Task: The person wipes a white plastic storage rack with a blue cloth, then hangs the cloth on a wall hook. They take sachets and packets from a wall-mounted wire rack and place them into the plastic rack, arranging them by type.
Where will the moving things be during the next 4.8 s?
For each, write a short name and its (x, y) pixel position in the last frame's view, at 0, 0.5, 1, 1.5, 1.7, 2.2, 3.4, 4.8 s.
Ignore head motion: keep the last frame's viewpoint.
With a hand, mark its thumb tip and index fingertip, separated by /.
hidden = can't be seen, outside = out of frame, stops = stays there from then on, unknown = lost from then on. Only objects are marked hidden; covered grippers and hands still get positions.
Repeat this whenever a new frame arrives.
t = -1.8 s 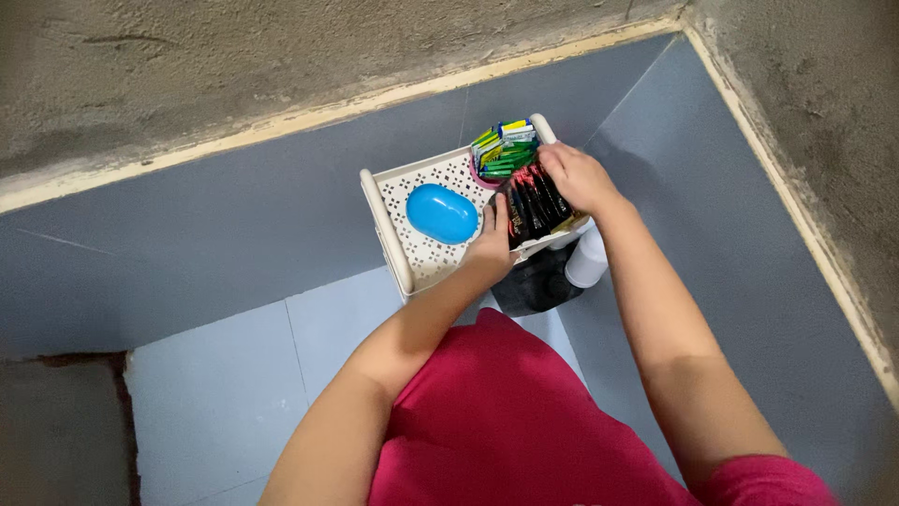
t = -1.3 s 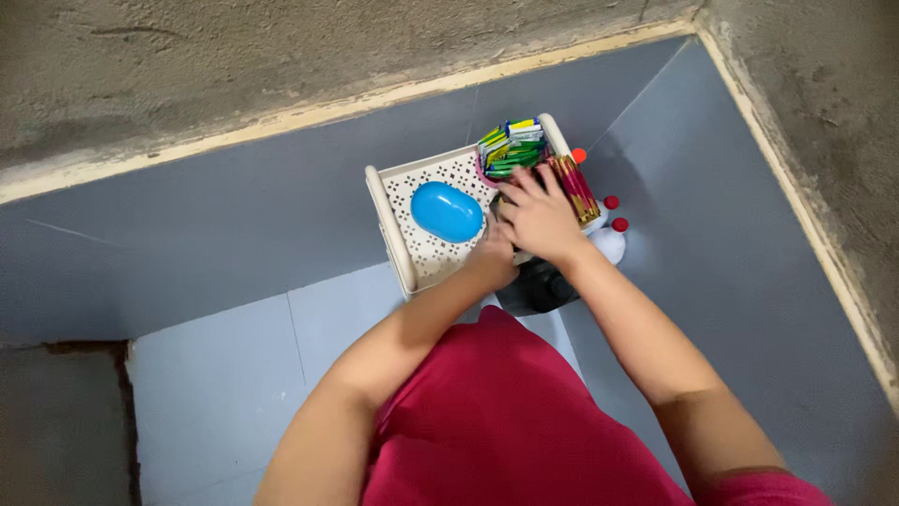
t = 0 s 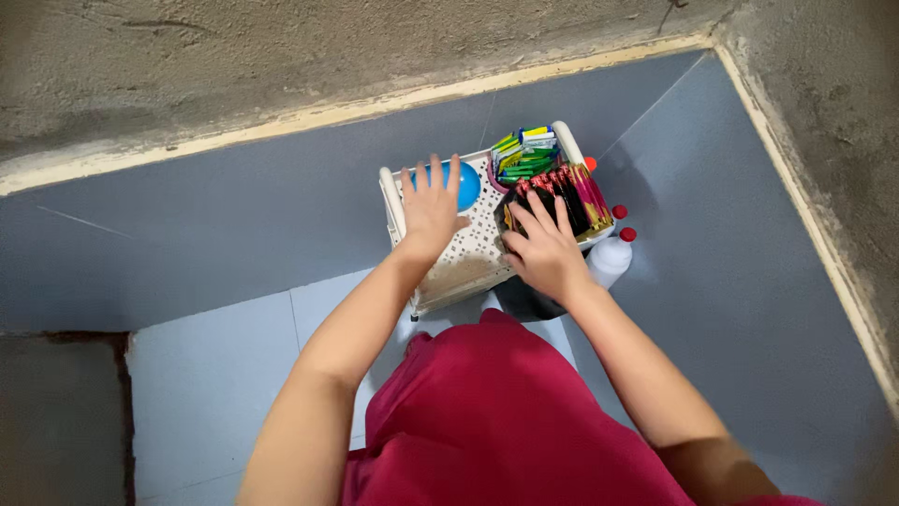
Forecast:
black Keratin sachet: hidden hidden hidden hidden hidden (537, 202) (437, 163) (430, 170)
left hand: (467, 224)/(454, 159) (508, 261)/(515, 220) (521, 268)/(523, 223) (504, 232)/(478, 204) (498, 231)/(480, 211) (482, 226)/(469, 207) (478, 235)/(456, 203) (475, 233)/(456, 202)
right hand: (509, 259)/(510, 240) (579, 240)/(580, 233) (555, 230)/(568, 206) (535, 221)/(543, 188) (531, 220)/(541, 186) (526, 213)/(537, 197) (447, 142)/(446, 132) (463, 145)/(467, 134)

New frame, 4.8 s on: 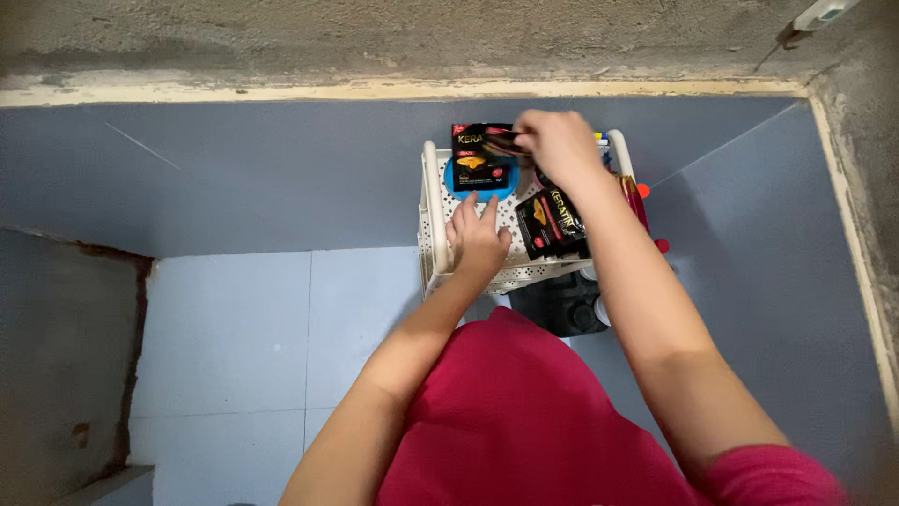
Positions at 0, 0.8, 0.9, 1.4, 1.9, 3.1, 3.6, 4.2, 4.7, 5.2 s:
black Keratin sachet: (503, 142) (478, 159) (478, 159) (478, 159) hidden hidden hidden hidden hidden hidden
black Keratin sachet: (555, 218) (547, 222) (545, 220) (483, 147) (472, 160) (472, 160) (472, 160) hidden hidden hidden
black Keratin sachet: hidden hidden hidden hidden hidden (546, 200) (482, 158) (456, 159) (462, 160) (464, 158)
left hand: (506, 232)/(493, 197) (507, 232)/(494, 195) (506, 232)/(494, 195) (506, 231)/(493, 195) (503, 230)/(488, 192) (434, 187)/(438, 185) (442, 205)/(432, 177) (440, 206)/(430, 178) (438, 202)/(439, 170) (442, 204)/(448, 172)
right hand: (516, 141)/(522, 131) (545, 220)/(567, 202) (546, 213)/(566, 200) (491, 154)/(476, 116) (591, 156)/(595, 147) (572, 197)/(589, 178) (510, 147)/(509, 139) (477, 159)/(480, 130) (472, 218)/(474, 197) (530, 243)/(572, 225)

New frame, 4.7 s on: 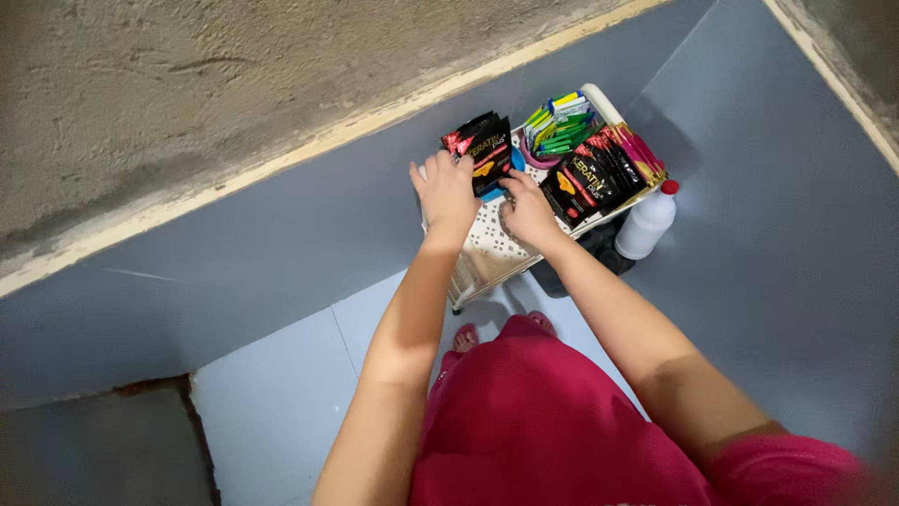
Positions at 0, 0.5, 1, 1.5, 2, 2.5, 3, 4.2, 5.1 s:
black Keratin sachet: (579, 184) (578, 184) (521, 165) (495, 160) (495, 160) (495, 160) (495, 160) hidden hidden
black Keratin sachet: hidden hidden hidden hidden (589, 175) (580, 176) (539, 146) (492, 168) (492, 168)
black Keratin sachet: hidden hidden hidden hidden hidden hidden hidden (585, 178) (576, 160)
left hand: (475, 200)/(466, 169) (478, 200)/(474, 169) (484, 205)/(463, 191) (484, 206)/(464, 194) (482, 206)/(463, 193) (481, 203)/(462, 192) (482, 205)/(463, 192) (487, 183)/(458, 192) (484, 182)/(458, 194)
right hand: (507, 204)/(502, 183) (577, 207)/(613, 175) (542, 154)/(546, 143) (558, 159)/(572, 134) (616, 172)/(630, 172) (585, 175)/(607, 157) (551, 134)/(550, 129) (607, 170)/(617, 169) (597, 155)/(594, 147)

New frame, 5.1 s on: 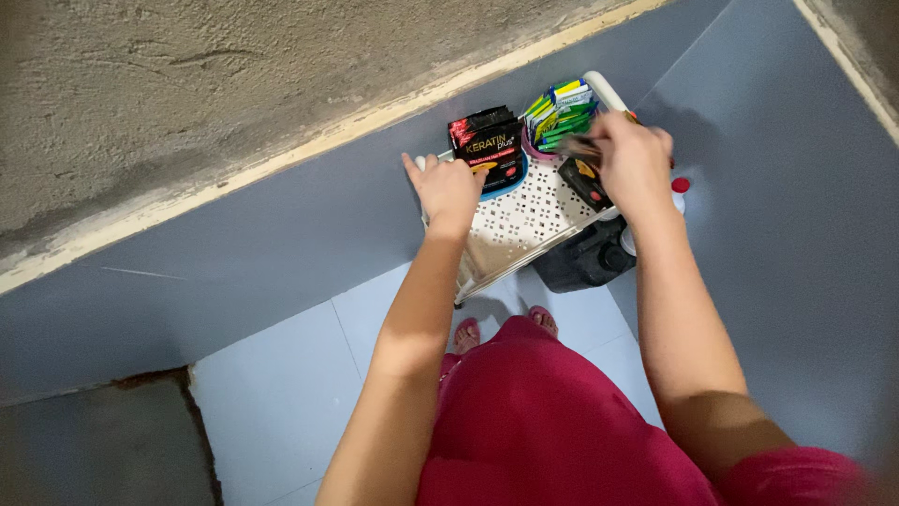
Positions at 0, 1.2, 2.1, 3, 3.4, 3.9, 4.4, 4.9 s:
black Keratin sachet: (580, 148) (498, 150) (493, 149) (501, 158) hidden hidden hidden hidden
black Keratin sachet: hidden (601, 168) (601, 168) (594, 165) (512, 167) (501, 165) stops
left hand: (485, 172)/(459, 185) (486, 176)/(462, 187) (488, 189)/(464, 183) (487, 187)/(467, 191) (483, 191)/(467, 190) (474, 193)/(461, 190) (473, 200)/(457, 194) (490, 198)/(455, 194)
right hand: (601, 141)/(598, 133) (506, 190)/(519, 169) (486, 185)/(526, 113) (618, 155)/(616, 149) (530, 148)/(525, 140) (525, 166)/(519, 149) (496, 171)/(512, 164) (611, 171)/(634, 145)

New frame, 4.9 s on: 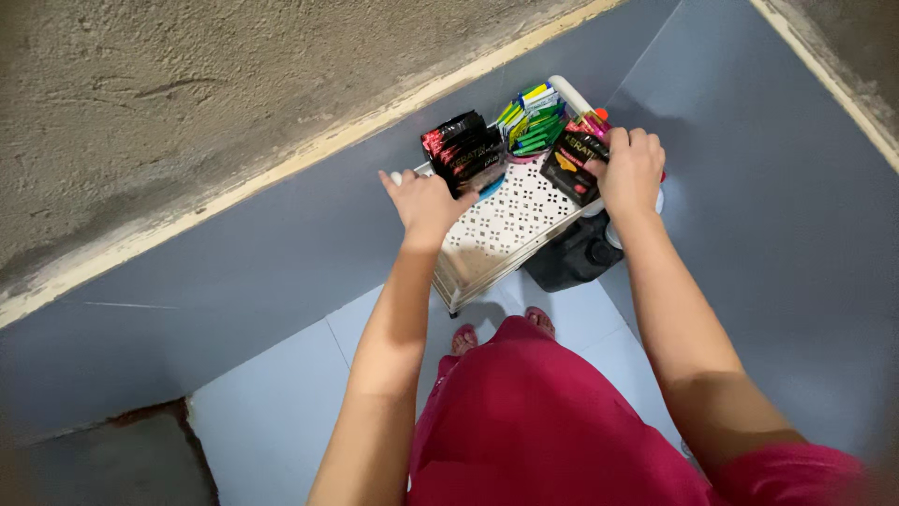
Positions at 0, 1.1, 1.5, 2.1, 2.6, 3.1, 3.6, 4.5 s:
black Keratin sachet: (573, 163) (476, 171) (475, 170) (474, 165) (474, 165) (474, 165) (474, 165) hidden
black Keratin sachet: hidden (589, 164) (589, 164) (572, 162) (576, 160) (558, 154) (569, 152) (473, 163)
left hand: (472, 200)/(437, 200) (469, 202)/(438, 198) (463, 198)/(436, 197) (474, 182)/(429, 191) (471, 180)/(433, 196) (471, 178)/(437, 193) (470, 180)/(433, 194) (479, 189)/(433, 197)
right hand: (587, 164)/(607, 136) (495, 163)/(513, 160) (492, 164)/(507, 160) (566, 159)/(585, 131) (597, 149)/(609, 138) (563, 154)/(574, 136) (587, 149)/(588, 132) (500, 179)/(486, 168)

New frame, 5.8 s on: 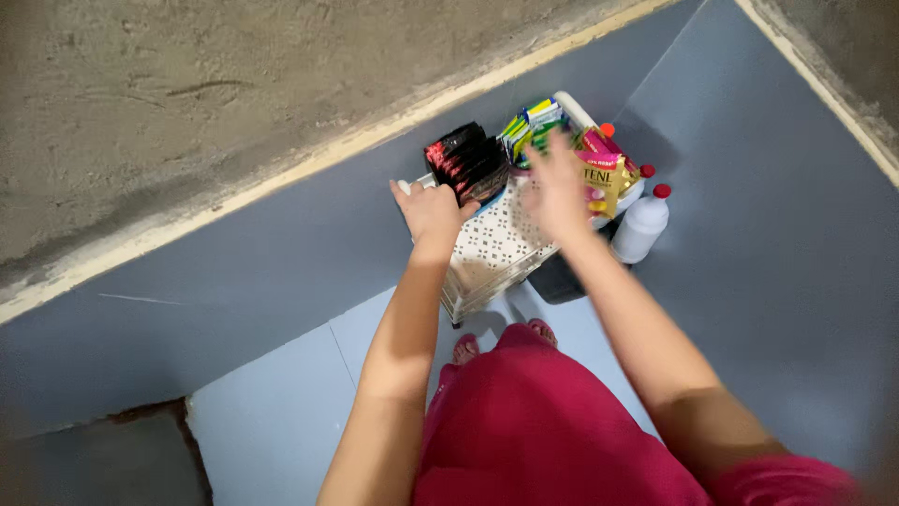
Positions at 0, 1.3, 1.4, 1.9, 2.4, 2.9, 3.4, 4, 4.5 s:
gold and pink Pantene sachet: (600, 183) (481, 196) (485, 194) (487, 194) (485, 195) (487, 197) hidden hidden hidden
gold and pink Pantene sachet: hidden (587, 171) (587, 171) (588, 172) (582, 174) (578, 175) (485, 200) stops
left hand: (477, 209)/(443, 208) (478, 198)/(463, 176) (478, 201)/(476, 181) stops
right hand: (528, 186)/(537, 143) (485, 191)/(494, 176) (494, 188)/(503, 165) (620, 163)/(628, 156) (607, 167)/(615, 163) (610, 167)/(607, 160) (498, 189)/(499, 173) (605, 177)/(619, 169) (590, 184)/(612, 152)

